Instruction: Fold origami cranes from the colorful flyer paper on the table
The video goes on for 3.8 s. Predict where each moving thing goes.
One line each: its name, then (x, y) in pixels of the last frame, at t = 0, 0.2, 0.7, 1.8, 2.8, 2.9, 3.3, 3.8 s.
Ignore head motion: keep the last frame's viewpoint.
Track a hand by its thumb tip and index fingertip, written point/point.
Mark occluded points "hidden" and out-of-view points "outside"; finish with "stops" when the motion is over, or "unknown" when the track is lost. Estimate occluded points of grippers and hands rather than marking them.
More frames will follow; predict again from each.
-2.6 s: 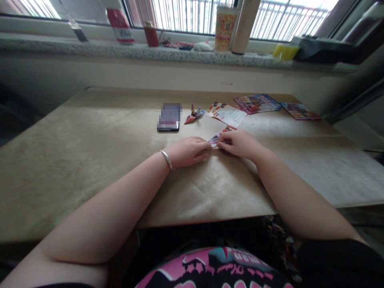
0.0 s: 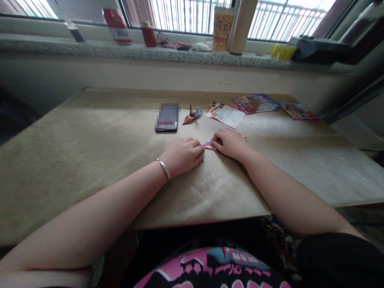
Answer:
left hand: (203, 158)/(203, 151) (203, 157)/(203, 151) (203, 156)/(201, 151) (199, 150)/(201, 149) (194, 146)/(195, 147) (197, 148)/(200, 147) (202, 156)/(206, 148) (203, 156)/(205, 149)

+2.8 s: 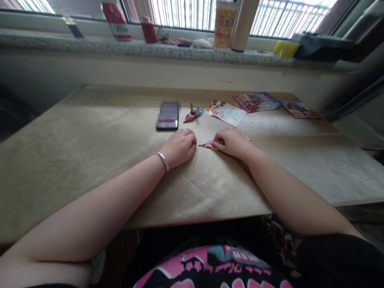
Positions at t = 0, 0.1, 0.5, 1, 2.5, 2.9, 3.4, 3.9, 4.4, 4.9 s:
colorful creased square of flyer paper: (211, 144) (210, 144) (212, 143) (212, 143) (210, 137) (211, 130) stops
left hand: (195, 145)/(196, 145) (198, 146)/(201, 145) (203, 154)/(207, 146) (204, 155)/(206, 147) (203, 156)/(205, 150) (204, 158)/(207, 151) (205, 162)/(210, 150) stops
right hand: (212, 145)/(216, 145) (212, 145)/(216, 145) (213, 142)/(217, 142) (212, 142)/(216, 143) (213, 143)/(213, 142) (213, 142)/(210, 143) (217, 139)/(211, 142) (216, 143)/(212, 145) (214, 145)/(211, 146) (222, 136)/(218, 138)

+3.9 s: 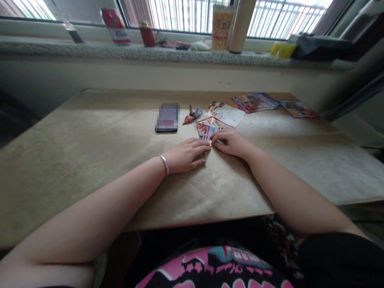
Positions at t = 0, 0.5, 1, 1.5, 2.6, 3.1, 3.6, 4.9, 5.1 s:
colorful creased square of flyer paper: (209, 130) (209, 129) (210, 129) (209, 130) (210, 129) (209, 131) (203, 137) stops
left hand: (206, 162)/(211, 151) (206, 162)/(211, 151) (206, 162)/(211, 151) (206, 162)/(211, 151) (206, 162)/(211, 151) (207, 162)/(213, 154) (206, 155)/(210, 144) (206, 153)/(208, 141) (206, 154)/(207, 141)
right hand: (216, 144)/(211, 146) (214, 146)/(211, 147) (221, 137)/(218, 139) (221, 136)/(219, 137) (226, 130)/(224, 130) (226, 130)/(223, 129) (214, 138)/(212, 134) (209, 158)/(209, 138) (210, 161)/(208, 138)

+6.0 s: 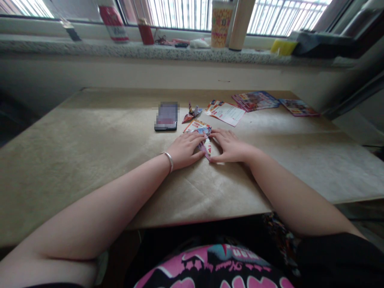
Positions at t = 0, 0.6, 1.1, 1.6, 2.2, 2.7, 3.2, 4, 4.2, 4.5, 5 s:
colorful creased square of flyer paper: (202, 135) (202, 136) (203, 137) (201, 138) (203, 137) (206, 136) (207, 137) (204, 144) stops
right hand: (209, 158)/(208, 137) (210, 143)/(210, 135) (210, 138)/(212, 128) (203, 150)/(208, 129) (208, 144)/(209, 125) (219, 141)/(214, 120) (218, 143)/(217, 135) (211, 153)/(205, 138) (210, 155)/(204, 140) (211, 154)/(206, 140) (214, 152)/(208, 139)

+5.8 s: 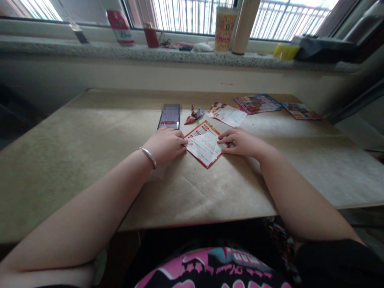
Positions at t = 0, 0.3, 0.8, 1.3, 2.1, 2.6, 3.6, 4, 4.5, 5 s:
colorful creased square of flyer paper: (205, 143) (205, 142) (205, 139) (205, 134) (204, 137) (206, 139) (203, 132) stops
left hand: (187, 148)/(187, 146) (186, 147)/(186, 144) (185, 147)/(185, 146) (186, 140)/(180, 144) (201, 162)/(207, 146) (201, 162)/(207, 145) (193, 143)/(200, 136) (195, 152)/(205, 150) (199, 153)/(204, 153) (197, 148)/(194, 149)
right hand: (222, 151)/(216, 145) (229, 150)/(216, 144) (228, 143)/(220, 145) (221, 140)/(223, 145) (214, 143)/(218, 141) (228, 144)/(223, 141) (218, 147)/(219, 147) (217, 149)/(216, 148) stops

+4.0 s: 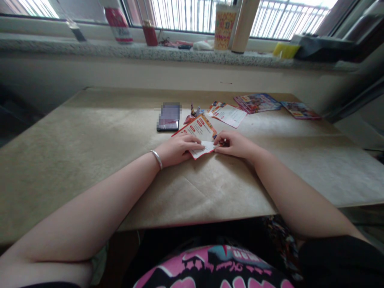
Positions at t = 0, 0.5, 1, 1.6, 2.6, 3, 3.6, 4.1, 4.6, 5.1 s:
left hand: (195, 152)/(205, 150) (199, 152)/(204, 152) (197, 147)/(194, 148) (192, 143)/(188, 145) (191, 141)/(187, 144) (190, 141)/(188, 143) (194, 146)/(197, 145) (194, 145)/(196, 145) (195, 147)/(191, 149) (194, 147)/(194, 146)

